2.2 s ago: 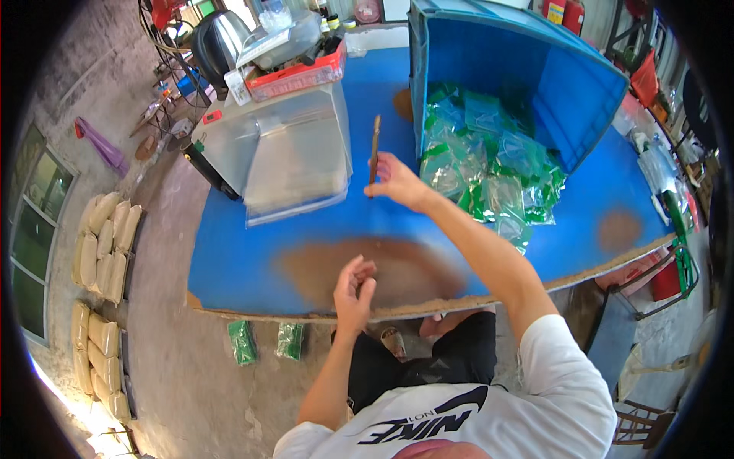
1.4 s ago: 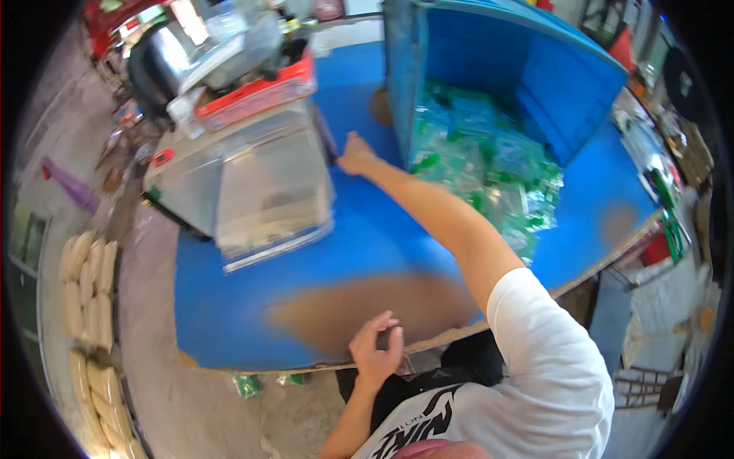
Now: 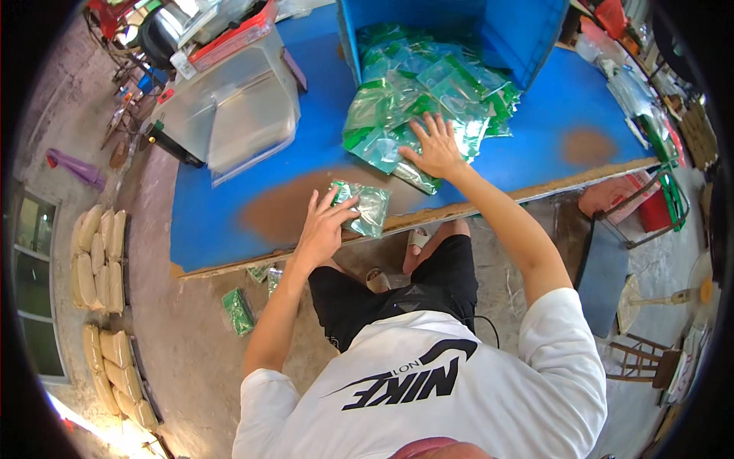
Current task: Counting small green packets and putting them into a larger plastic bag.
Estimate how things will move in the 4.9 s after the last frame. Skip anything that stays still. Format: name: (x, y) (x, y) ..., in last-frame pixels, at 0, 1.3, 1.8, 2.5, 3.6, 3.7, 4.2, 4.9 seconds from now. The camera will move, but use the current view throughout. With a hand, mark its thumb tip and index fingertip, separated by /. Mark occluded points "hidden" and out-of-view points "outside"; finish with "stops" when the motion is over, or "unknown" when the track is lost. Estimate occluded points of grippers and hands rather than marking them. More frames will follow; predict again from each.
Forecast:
stack of small green packets: (360, 208) (314, 281) (317, 234) (306, 250) (334, 240) (331, 238) (332, 241) (343, 248)
small green packet: hidden hidden hidden (322, 169) (376, 181) (364, 189) (329, 217) hidden
left hand: (336, 221)/(355, 211) (325, 291)/(319, 279) (330, 256)/(319, 239) (319, 264)/(316, 254) (344, 260)/(343, 245) (345, 257)/(342, 241) (345, 257)/(341, 243) (350, 266)/(344, 248)
right hand: (402, 149)/(416, 118) (360, 257)/(341, 235) (354, 139)/(358, 128) (344, 251)/(332, 229) (385, 181)/(393, 167) (377, 187)/(386, 176) (350, 202)/(343, 192) (413, 179)/(417, 158)

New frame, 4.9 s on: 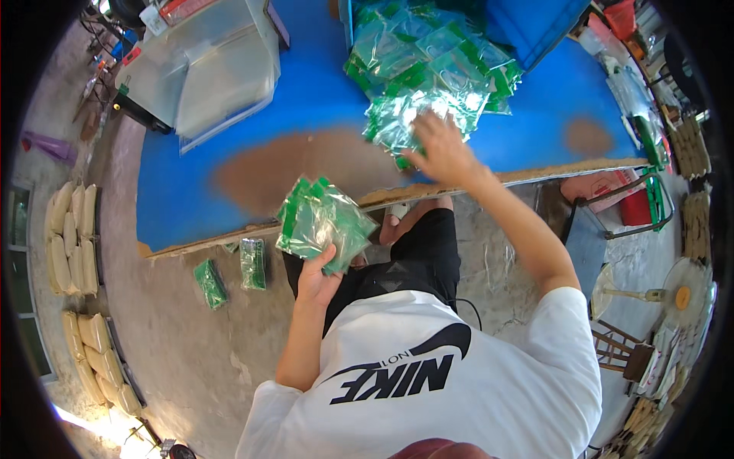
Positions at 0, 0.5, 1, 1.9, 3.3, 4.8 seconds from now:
stack of small green packets: (325, 224) (331, 225) (314, 223) (328, 218) (291, 245) (329, 216)
left hand: (332, 244)/(325, 223) (335, 250)/(331, 228) (323, 244)/(317, 222) (328, 247)/(324, 224) (293, 273)/(296, 243) (320, 247)/(327, 226)
right hand: (406, 150)/(410, 127) (428, 146)/(425, 118) (363, 213)/(360, 191) (392, 171)/(395, 145) (318, 202)/(312, 184) (395, 160)/(402, 135)

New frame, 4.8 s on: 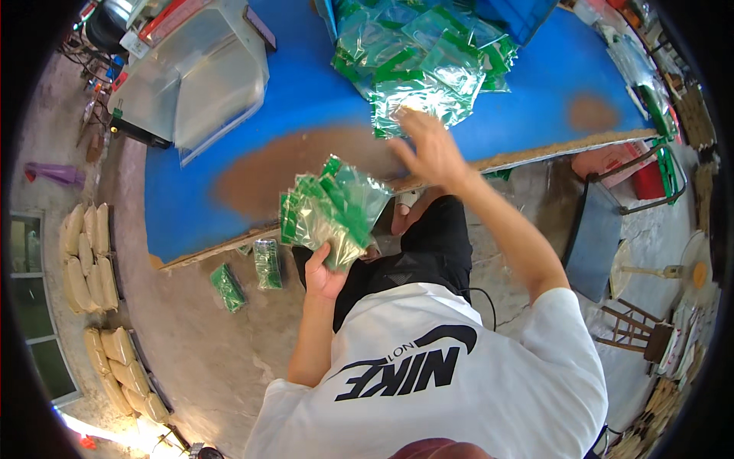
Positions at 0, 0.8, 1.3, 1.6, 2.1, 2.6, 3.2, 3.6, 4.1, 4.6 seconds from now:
stack of small green packets: (333, 213) (325, 223) (326, 218) (329, 226) (321, 215) (330, 211) (327, 218) (313, 220) (318, 212) (301, 229)
left hand: (326, 245)/(332, 224) (324, 252)/(328, 228) (324, 253)/(330, 228) (324, 258)/(332, 234) (318, 251)/(320, 230) (327, 249)/(327, 224) (323, 257)/(326, 228) (315, 255)/(318, 229) (313, 257)/(318, 232) (308, 256)/(308, 233)
right hand: (391, 151)/(397, 125) (365, 206)/(358, 193) (382, 216)/(375, 192) (410, 171)/(416, 136) (411, 103)/(423, 80) (403, 92)/(416, 70) (383, 137)/(395, 104) (349, 170)/(337, 158) (355, 151)/(356, 130) (358, 173)/(345, 152)

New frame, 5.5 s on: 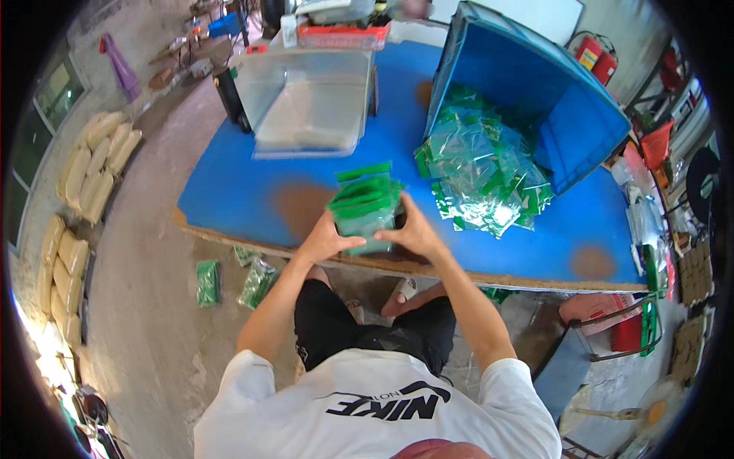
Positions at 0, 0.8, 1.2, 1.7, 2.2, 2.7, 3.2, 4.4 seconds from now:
stack of small green packets: (366, 210) (364, 195) (375, 194) (387, 209) (390, 215) (396, 220) (400, 227) (385, 228)
left hand: (362, 241)/(355, 200) (371, 224)/(344, 172) (373, 225)/(334, 185) (380, 242)/(362, 183) (384, 243)/(373, 196) (387, 242)/(376, 199) (387, 241)/(378, 198) (367, 226)/(350, 183)
right hand: (375, 237)/(392, 187) (366, 233)/(390, 190) (372, 211)/(397, 187) (394, 229)/(410, 192) (405, 218)/(414, 188) (394, 211)/(394, 190) (398, 214)/(394, 196) (372, 227)/(383, 192)

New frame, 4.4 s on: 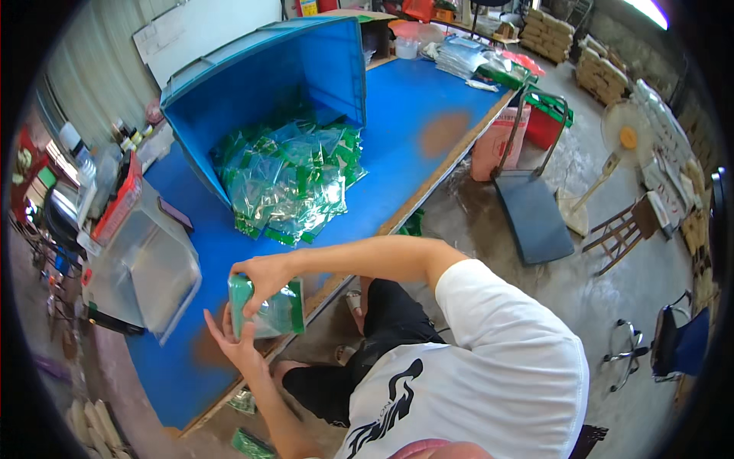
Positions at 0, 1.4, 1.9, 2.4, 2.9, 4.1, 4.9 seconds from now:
stack of small green packets: (267, 306) (289, 287) (280, 292) (294, 284) (290, 276) (292, 292) (302, 270)
large clear plastic bag: hidden (160, 276) (145, 285) (170, 282) (215, 331) (257, 268) (287, 271)
left hand: (253, 321)/(218, 304) (168, 296)/(170, 300) (165, 305)/(166, 308) (159, 287)/(159, 295) (217, 325)/(211, 329) (258, 280)/(255, 282) (192, 311)/(190, 311)
right hand: (257, 317)/(240, 285) (283, 265)/(276, 275) (273, 270)/(266, 279) (290, 259)/(283, 271) (287, 254)/(278, 266) (267, 268)/(266, 276) (292, 253)/(291, 249)

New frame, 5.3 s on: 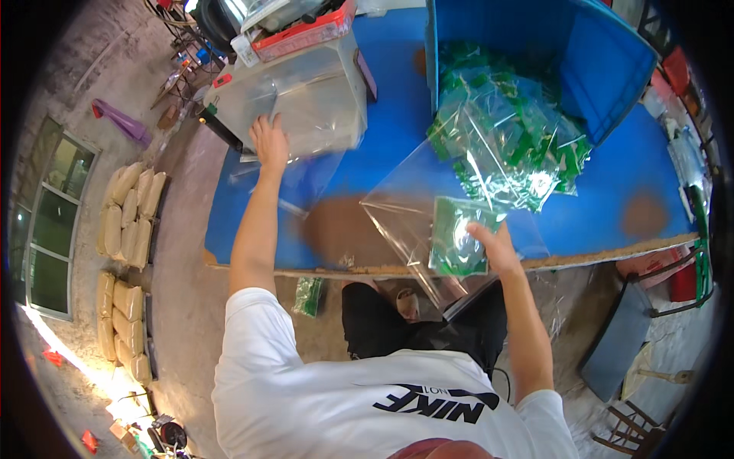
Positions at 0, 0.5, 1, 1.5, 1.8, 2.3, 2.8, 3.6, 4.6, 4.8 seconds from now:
stack of small green packets: (463, 235) (466, 244) (467, 238) (476, 245) (481, 237) (466, 240) (454, 234) (472, 242) (418, 265) (410, 257)
large clear plastic bag: (450, 216) (451, 224) (453, 221) (460, 228) (461, 225) (451, 221) (444, 224) (468, 237) (442, 252) (441, 251)
large clear plastic bag: (296, 155) (305, 130) (309, 120) (314, 120) (308, 130) stops
stack of large clear plastic bags: (315, 120) (315, 120) (312, 116) (307, 123) (303, 134) (306, 133) stops
left hand: (286, 126)/(281, 119) (341, 126)/(322, 114) (337, 141)/(316, 130) (351, 108)/(330, 100) (351, 132)/(328, 121) (322, 119)/(296, 113) (379, 151)/(356, 119) (502, 188)/(493, 185) (363, 236)/(386, 221) (351, 232)/(384, 226)
right hand: (467, 225)/(469, 209) (468, 238)/(474, 217) (469, 232)/(478, 212) (482, 237)/(491, 217) (488, 231)/(492, 212) (473, 230)/(482, 219) (456, 222)/(460, 199) (462, 232)/(457, 217) (411, 243)/(407, 236) (415, 198)/(397, 223)

